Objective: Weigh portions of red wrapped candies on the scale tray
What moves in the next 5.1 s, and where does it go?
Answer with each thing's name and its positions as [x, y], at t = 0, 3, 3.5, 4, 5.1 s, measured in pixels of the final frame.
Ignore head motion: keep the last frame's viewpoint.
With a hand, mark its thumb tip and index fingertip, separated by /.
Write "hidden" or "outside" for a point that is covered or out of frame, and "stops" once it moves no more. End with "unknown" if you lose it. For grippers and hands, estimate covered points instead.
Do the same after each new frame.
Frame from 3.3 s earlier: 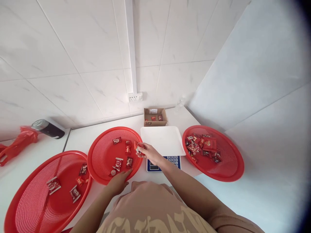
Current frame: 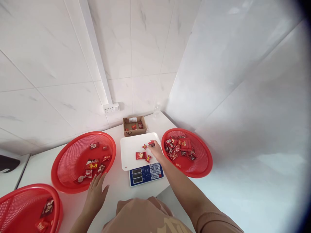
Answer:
right hand: [148, 144]/[149, 141] [161, 147]/[160, 143] [173, 168]/[174, 163] [175, 168]/[174, 166] [174, 170]/[174, 164]

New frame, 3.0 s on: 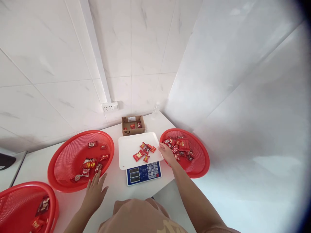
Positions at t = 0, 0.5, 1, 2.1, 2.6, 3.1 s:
right hand: [159, 147]/[158, 143] [171, 167]/[171, 162] [172, 168]/[171, 165] stops

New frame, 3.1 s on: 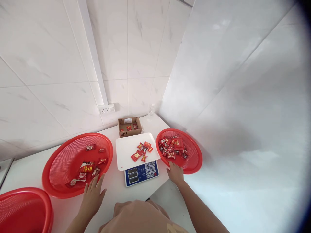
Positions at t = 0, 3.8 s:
round red plastic basket: [78, 165] [69, 170]
left hand: [101, 187]/[102, 176] [45, 201]/[62, 190]
right hand: [169, 168]/[169, 163] [151, 158]/[149, 153]

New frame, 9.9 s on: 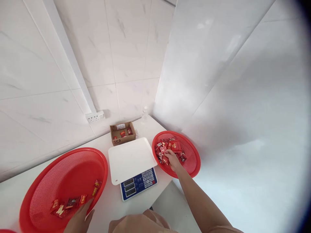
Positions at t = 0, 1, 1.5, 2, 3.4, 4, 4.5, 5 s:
round red plastic basket: [64, 191] [67, 191] [64, 191] [65, 189] [68, 194] stops
few red and dark wrapped candies: hidden hidden [160, 156] [159, 150] [147, 157] [139, 148] [137, 152] [140, 152]
left hand: [89, 208]/[91, 199] [88, 213]/[91, 202] [88, 210]/[89, 201] [89, 212]/[92, 201] [88, 217]/[90, 203] [87, 220]/[90, 206] stops

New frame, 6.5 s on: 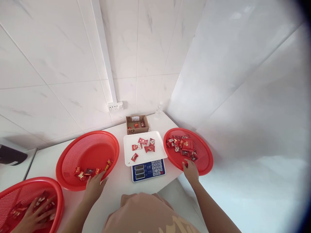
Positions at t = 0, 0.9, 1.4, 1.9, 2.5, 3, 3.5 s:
red candy packet: [149, 149] [149, 149] [149, 149] [149, 149] [149, 148] [157, 146] [181, 157]
right hand: [184, 162]/[183, 159] [184, 163]/[182, 160] [184, 164]/[182, 161] [183, 161]/[181, 159] [147, 145]/[147, 142] [157, 146]/[157, 145] [182, 150]/[181, 149]

